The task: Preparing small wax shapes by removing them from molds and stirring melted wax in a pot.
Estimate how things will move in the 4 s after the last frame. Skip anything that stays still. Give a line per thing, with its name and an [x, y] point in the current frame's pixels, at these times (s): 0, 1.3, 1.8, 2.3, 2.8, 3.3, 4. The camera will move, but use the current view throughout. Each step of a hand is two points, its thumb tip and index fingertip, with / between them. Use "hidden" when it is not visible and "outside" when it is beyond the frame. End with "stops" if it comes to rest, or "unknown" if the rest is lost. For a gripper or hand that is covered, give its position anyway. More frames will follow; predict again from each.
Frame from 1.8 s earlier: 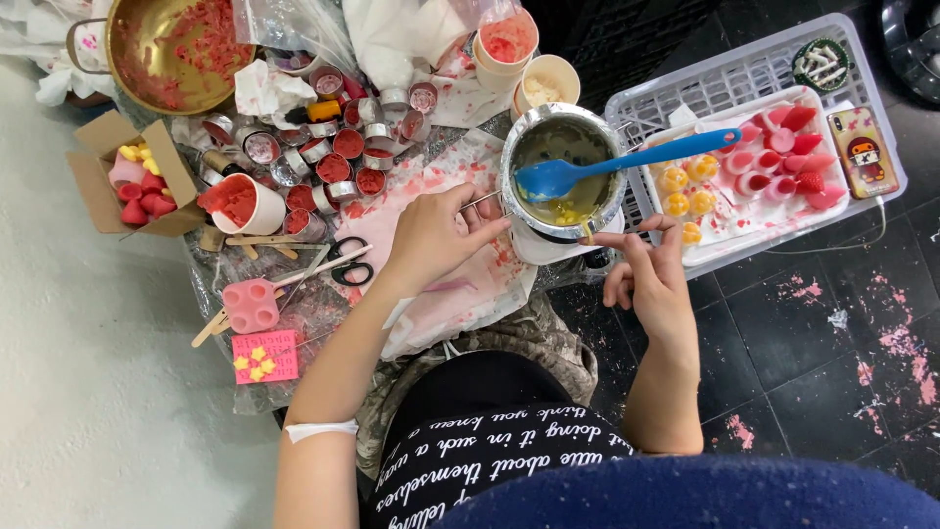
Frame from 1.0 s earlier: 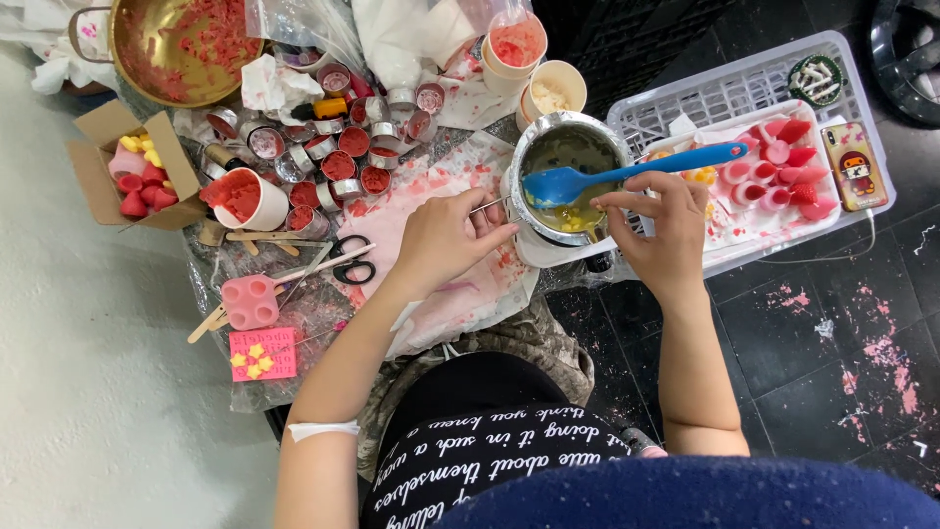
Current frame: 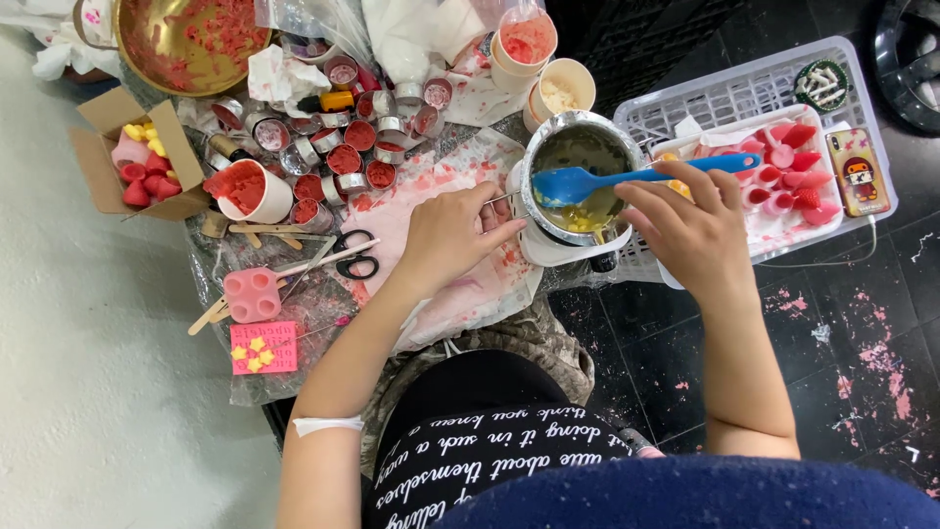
pink metal tweezers: hidden hidden [545, 220] [555, 214] [551, 211] [552, 207] [554, 199]
left hand: [524, 227]/[494, 220] [473, 298]/[468, 289] [551, 242]/[543, 228] [556, 229]/[550, 213] [555, 223]/[547, 209] [554, 221]/[546, 210] [555, 216]/[546, 200]
right hand: [626, 211]/[623, 188] [623, 184]/[620, 170] [629, 192]/[615, 173] [613, 185]/[619, 172] [616, 188]/[609, 188] [606, 193]/[604, 189] [619, 179]/[601, 162]

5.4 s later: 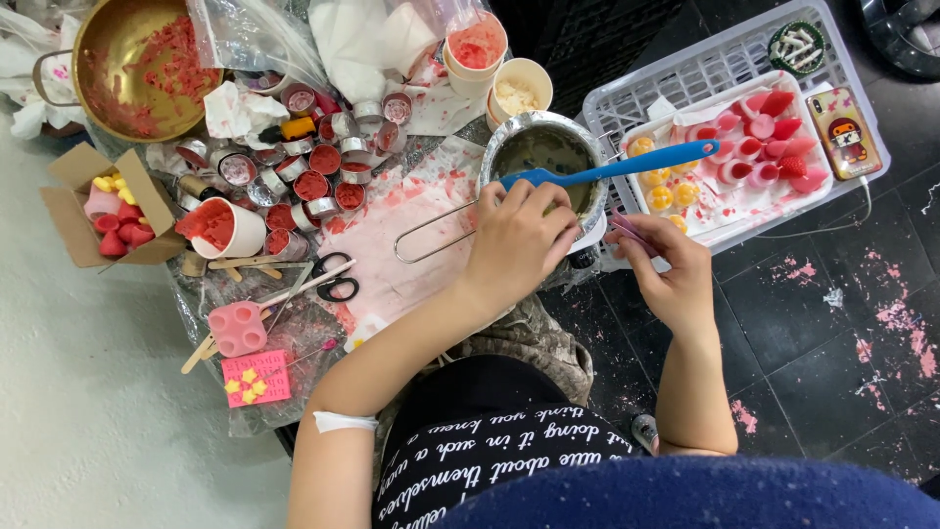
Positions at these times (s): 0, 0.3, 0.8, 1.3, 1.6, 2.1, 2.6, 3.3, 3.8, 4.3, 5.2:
pink metal tweezers: [634, 235] [626, 244] [598, 235] [592, 229] [589, 217] [588, 230] [588, 219] [610, 204] [613, 207] [623, 209] [617, 213]
left hand: [576, 233]/[567, 227] [547, 232]/[538, 215] [492, 241]/[475, 176] [488, 236]/[477, 175] [488, 237]/[478, 176] [490, 237]/[478, 175] [490, 240]/[477, 177] [564, 242]/[562, 222] [562, 230]/[556, 221] [587, 257]/[570, 221] [570, 248]/[565, 225]
right hand: [624, 241]/[621, 219] [622, 253]/[623, 235] [620, 240]/[615, 232] [616, 238]/[609, 229] [611, 226]/[609, 215] [616, 233]/[612, 230] [615, 222]/[605, 216] [614, 209]/[620, 195] [614, 215]/[621, 199] [629, 218]/[633, 200] [623, 222]/[627, 206]

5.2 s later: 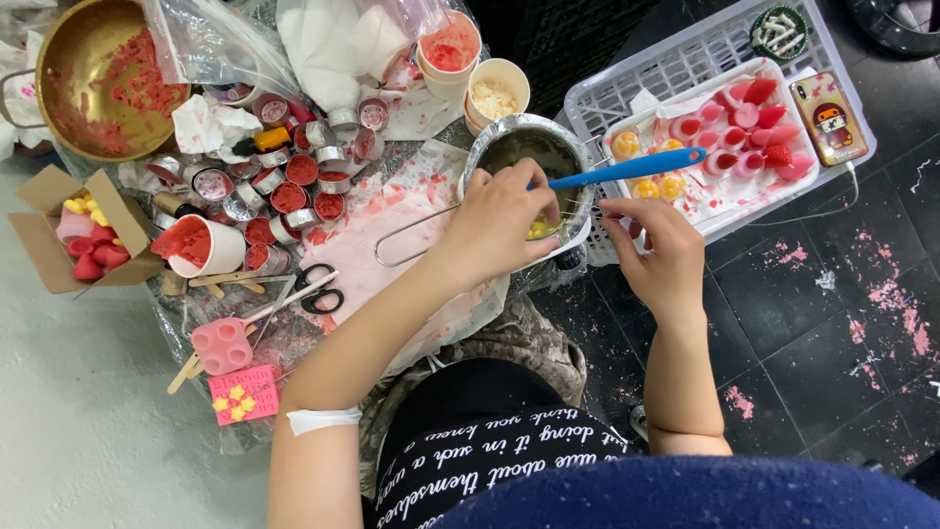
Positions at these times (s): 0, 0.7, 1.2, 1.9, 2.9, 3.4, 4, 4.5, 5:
blue silicone spatula: [590, 176] [590, 176] [590, 176] [590, 176] [590, 176] [590, 176] [590, 176] [562, 133] [605, 189]
steel melting pot with wire handle: [529, 181] [530, 179] [530, 182] [536, 193] [542, 185] [542, 185] [542, 185] [542, 185] [532, 202]
pink metal tweezers: [599, 212] [609, 205] [632, 195] [607, 136] [397, 205] [384, 201] [386, 198] [377, 207] [377, 207]
left hand: [555, 249]/[548, 226] [536, 215]/[535, 210] [496, 234]/[465, 149] [515, 298]/[475, 203] [403, 226]/[395, 215] [381, 213]/[367, 201] [383, 210]/[372, 200] [513, 290]/[512, 271] [501, 296]/[495, 276]
right hand: [606, 220]/[609, 204] [611, 217]/[614, 200] [622, 193]/[632, 183] [612, 136]/[622, 127] [619, 229]/[630, 229] [564, 251]/[581, 250] [569, 264]/[579, 267] [582, 103]/[574, 86] [620, 195]/[626, 190]

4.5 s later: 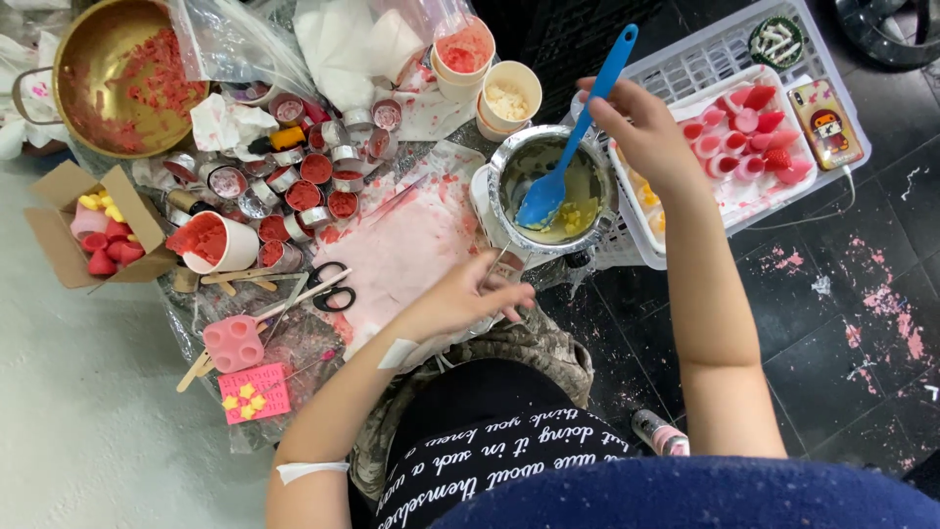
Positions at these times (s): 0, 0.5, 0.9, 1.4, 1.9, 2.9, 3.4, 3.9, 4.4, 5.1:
blue silicone spatula: [577, 132] [630, 185] [599, 223] [599, 258] [606, 229] [621, 201] [662, 188] [647, 229] [618, 219] [616, 204]
steel melting pot with wire handle: [552, 191] [543, 201] [538, 203] [546, 207] [545, 208] [551, 206] [551, 207] [549, 203] [538, 203] [535, 209]
left hand: [523, 288]/[522, 270] [511, 295]/[504, 275] [506, 294]/[499, 276] [518, 300]/[506, 262] [519, 299]/[508, 281] [504, 285]/[494, 256] [500, 288]/[489, 254] [501, 288]/[496, 265] [498, 293]/[486, 259] [498, 297]/[489, 278]
right hand: [593, 105]/[586, 88] [633, 194]/[640, 189] [595, 233]/[606, 230] [626, 245]/[611, 254] [620, 211]/[612, 213] [616, 211]/[626, 196] [654, 193]/[659, 182] [635, 227]/[652, 220] [616, 223]/[629, 214] [609, 195]/[624, 184]

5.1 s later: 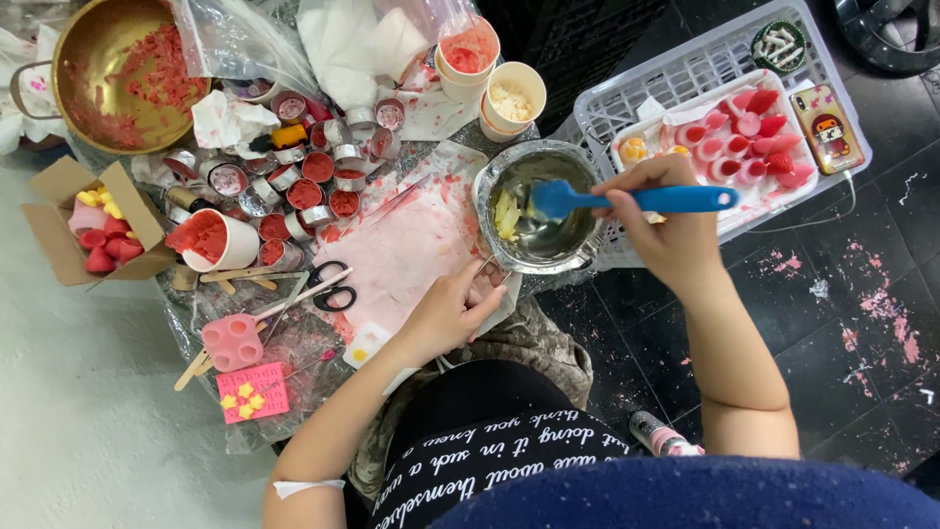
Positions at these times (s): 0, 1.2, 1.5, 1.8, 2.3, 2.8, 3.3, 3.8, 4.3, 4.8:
blue silicone spatula: [624, 200] [654, 183] [633, 165] [633, 192] [631, 167] [628, 154] [605, 174] [603, 164] [661, 179] [630, 186]
steel melting pot with wire handle: [540, 206] [557, 195] [557, 192] [555, 191] [559, 193] [566, 196] stops
left hand: [503, 294]/[492, 275] [511, 276]/[488, 245] [511, 272]/[496, 240] [509, 271]/[494, 231] [502, 272]/[498, 226] [493, 252]/[498, 205] [493, 248]/[497, 205] [495, 250]/[497, 207] [497, 249]/[497, 206] [498, 258]/[498, 213]
right hand: [616, 192]/[631, 181] [625, 156]/[655, 172] [634, 147]/[659, 136] [641, 179]/[668, 166] [643, 158]/[662, 145] [633, 162]/[626, 143] [601, 169]/[592, 178] [597, 154]/[579, 162] [655, 152]/[641, 168] [615, 176]/[607, 182]

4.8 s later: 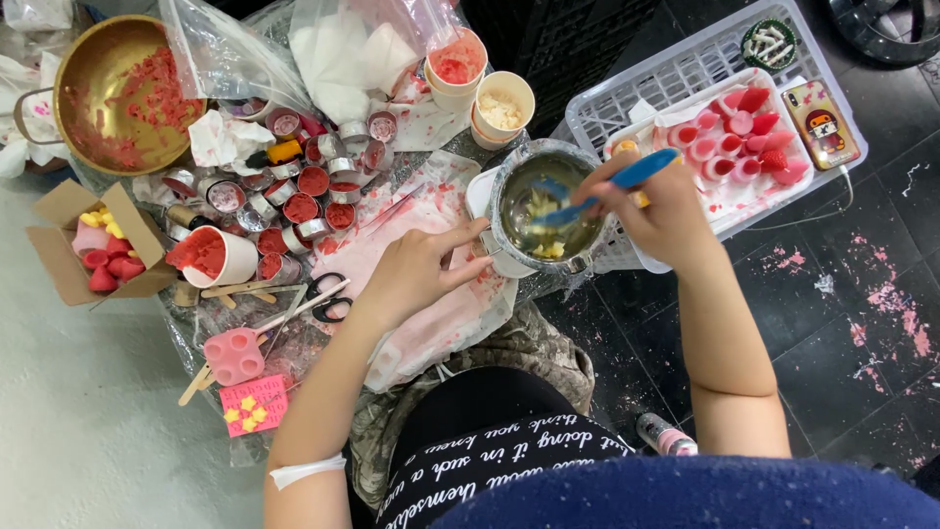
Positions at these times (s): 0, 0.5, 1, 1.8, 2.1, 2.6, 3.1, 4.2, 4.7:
blue silicone spatula: [602, 193] [629, 215] [606, 229] [616, 156] [607, 159] stops
steel melting pot with wire handle: [551, 204] [548, 217] [551, 216] [557, 187] [553, 177] stops
small white silicone mold with a yellow wax flower: [382, 359] [382, 359] [382, 359] [382, 359] [382, 359] [378, 348] [386, 346] [404, 321] [405, 320]
left hand: [488, 266]/[486, 221] [488, 285]/[484, 242] [501, 291]/[489, 250] [492, 253]/[465, 185] [384, 330]/[351, 289] [419, 358]/[370, 326] [427, 357]/[381, 325] [436, 350]/[383, 309] [435, 351]/[379, 308]
right hand: [597, 182]/[590, 188] [623, 225]/[629, 215] [622, 219]/[618, 224] [676, 117]/[669, 118] [696, 130]/[727, 105] [657, 170]/[711, 141] [458, 322]/[448, 319] [444, 334]/[419, 287] [444, 330]/[425, 280]

